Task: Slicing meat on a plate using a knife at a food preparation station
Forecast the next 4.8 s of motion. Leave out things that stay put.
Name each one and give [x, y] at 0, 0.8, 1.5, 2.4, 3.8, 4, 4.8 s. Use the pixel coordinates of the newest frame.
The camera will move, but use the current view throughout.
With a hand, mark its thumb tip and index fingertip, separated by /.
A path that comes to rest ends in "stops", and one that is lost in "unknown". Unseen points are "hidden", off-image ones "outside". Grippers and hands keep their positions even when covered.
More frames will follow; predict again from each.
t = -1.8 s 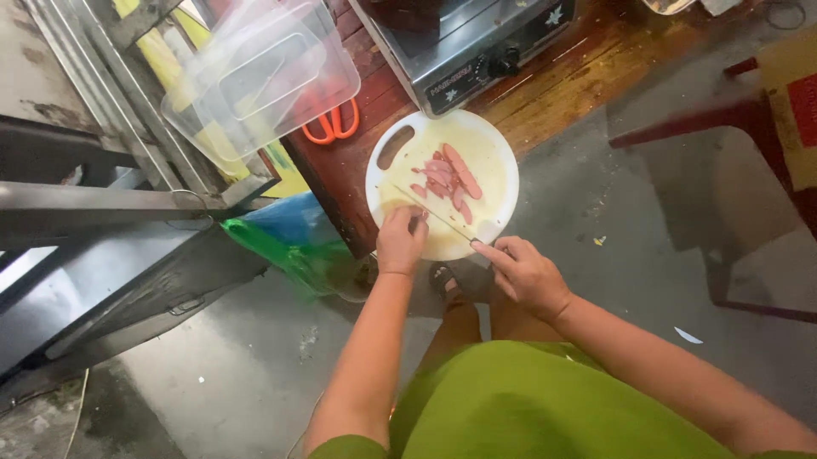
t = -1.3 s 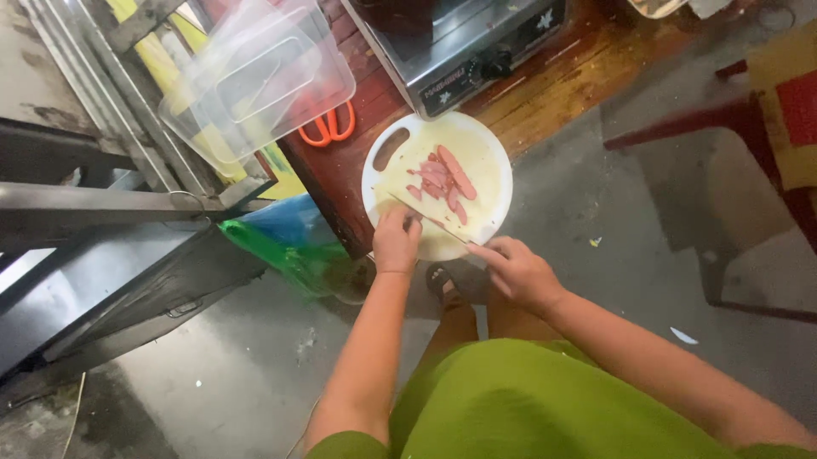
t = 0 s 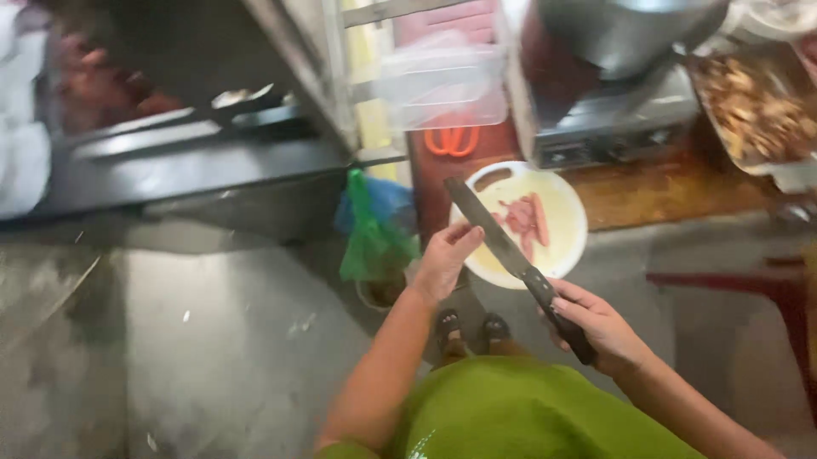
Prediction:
black-handled knife: [517, 264] [352, 328] outside outside hidden hidden hidden
wooden-handled knife: hidden outside outside outside outside [442, 429] [521, 300]
halved sausage piece: [540, 219] [540, 219] [540, 219] [540, 219] [540, 219] [540, 219] [522, 224]
left hand: [480, 233]/[481, 233] outside outside outside outside outside/[339, 440] [525, 224]/[529, 224]
right hand: [557, 307]/[537, 284] [386, 331]/[369, 322] outside outside outside outside [536, 339]/[539, 330]

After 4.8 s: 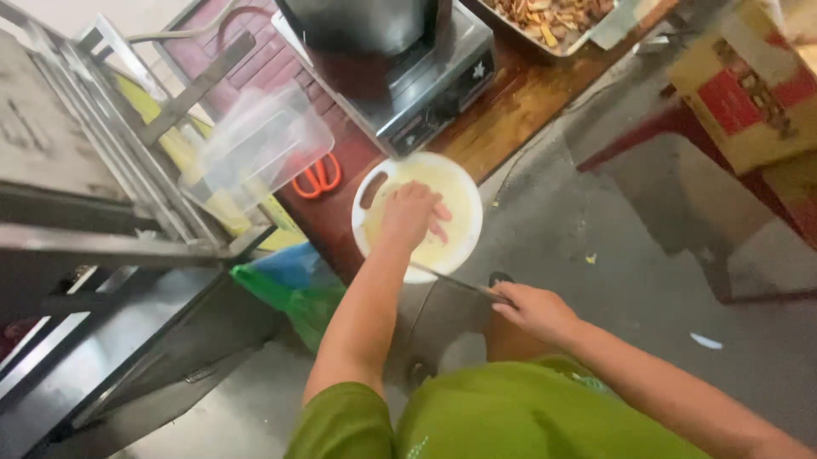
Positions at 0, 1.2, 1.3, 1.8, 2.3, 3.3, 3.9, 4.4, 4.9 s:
wooden-handled knife: [466, 286] [435, 254] [432, 253] [438, 258] [440, 256] [424, 251] [419, 249] [419, 247] [439, 261]
halved sausage piece: [431, 214] [403, 239] stops
left hand: [434, 213]/[438, 210] [406, 248]/[404, 240] [405, 248]/[404, 239] [405, 252]/[400, 241] [403, 251]/[398, 241] [400, 249]/[400, 242] [409, 258]/[401, 243] [405, 259]/[400, 248] [408, 257]/[401, 253]
right hand: [499, 311]/[500, 300] [487, 299]/[458, 268] [476, 291]/[446, 260] [486, 306]/[462, 273] [485, 301]/[459, 270] [467, 291]/[444, 263] [470, 289]/[440, 261] [471, 289]/[440, 262] [488, 298]/[461, 270]

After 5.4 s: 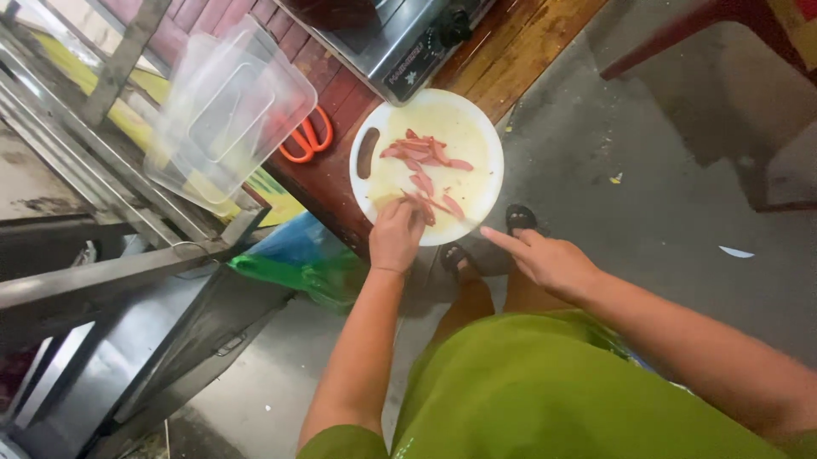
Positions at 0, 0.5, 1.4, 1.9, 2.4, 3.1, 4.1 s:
wooden-handled knife: [462, 219] [454, 213] [459, 220] [463, 225] [464, 216] [453, 198] [430, 178]
halved sausage piece: [423, 210] [422, 211] [417, 207] [419, 209] [417, 210] [413, 202] [382, 214]
left hand: [426, 219]/[420, 216] [423, 219]/[420, 213] [422, 217]/[419, 212] [421, 217]/[418, 214] [421, 218]/[422, 214] [404, 208]/[401, 207] [223, 358]/[220, 349]
right hand: [522, 258]/[488, 231] [507, 251]/[478, 223] [523, 253]/[484, 226] [527, 256]/[491, 231] [521, 255]/[490, 229] [514, 223]/[490, 193] [487, 208]/[469, 184]

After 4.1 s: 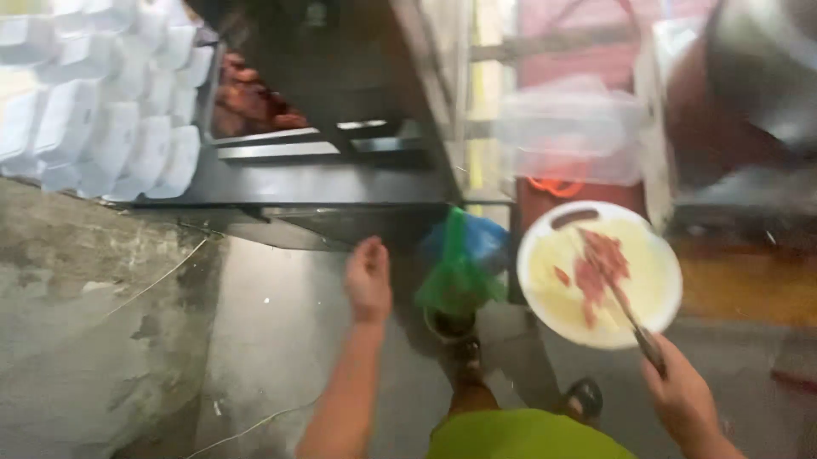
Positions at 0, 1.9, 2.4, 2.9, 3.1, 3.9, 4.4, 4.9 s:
wooden-handled knife: [622, 300] [587, 305] [587, 305] [587, 305] [587, 305] [570, 335] [602, 316] [584, 331]
whole red sausage: hidden hidden hidden [454, 391] [475, 380] [499, 318] [558, 290] [557, 288]
black stove knob: [776, 238] [776, 238] [751, 248] [764, 248] stops
right hand: [644, 365]/[642, 334] [728, 293]/[706, 293] [739, 247]/[717, 257] [765, 249]/[744, 264] [687, 318]/[684, 307] [605, 390]/[599, 369] [617, 378]/[622, 360] [599, 402]/[609, 364]

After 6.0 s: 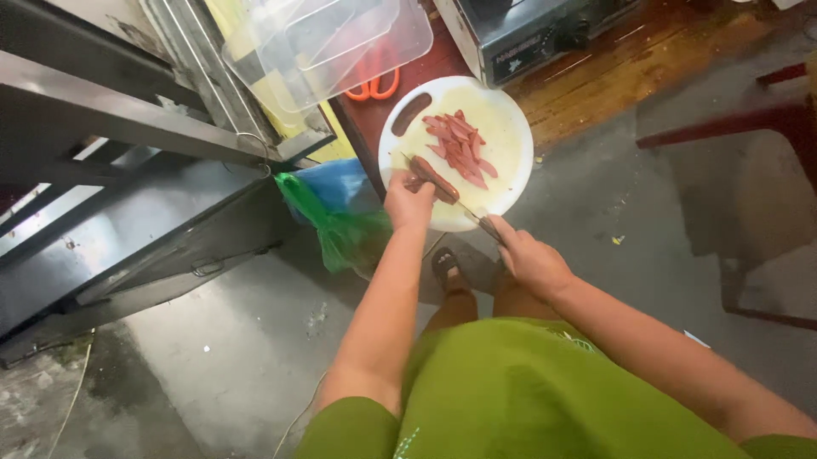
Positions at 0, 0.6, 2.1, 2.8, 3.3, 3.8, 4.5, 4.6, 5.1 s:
wooden-handled knife: [463, 208] [505, 237] [470, 206] [477, 211] [484, 210] [487, 214] stops
whole red sausage: [433, 180] [438, 183] [435, 199] stops
left hand: [429, 186]/[418, 179] [436, 179]/[411, 173] [433, 201]/[426, 186] [434, 201]/[426, 187] [435, 202]/[427, 188] stops
right hand: [502, 252]/[493, 217] [558, 294]/[549, 260] [522, 256]/[495, 222] [531, 261]/[501, 228] [535, 256]/[507, 225] [537, 260]/[512, 229] [536, 261]/[511, 229] [539, 264]/[509, 233] [538, 257]/[513, 227]

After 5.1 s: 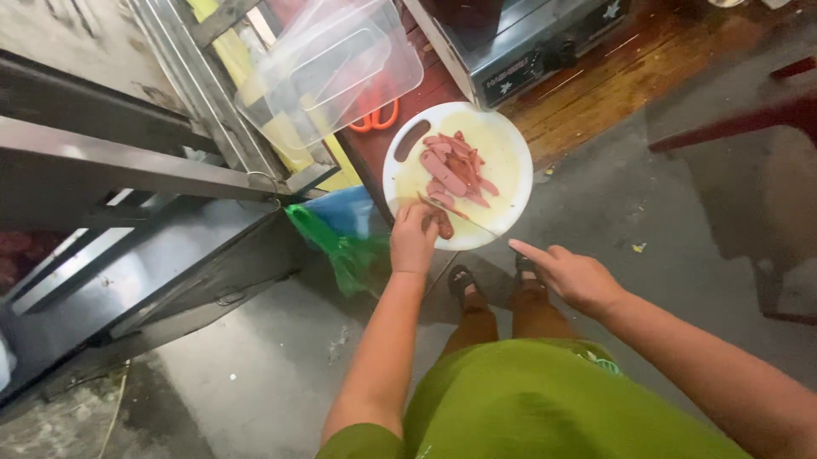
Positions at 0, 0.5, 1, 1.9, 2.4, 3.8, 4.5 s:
wooden-handled knife: [492, 232] [469, 225] [467, 228] [480, 235] [483, 233] [468, 232] [451, 225]
right hand: [543, 267]/[516, 238] [523, 271]/[494, 232] [524, 266]/[493, 234] [533, 274]/[505, 242] [535, 271]/[508, 240] [520, 271]/[492, 239] [496, 258]/[469, 232]

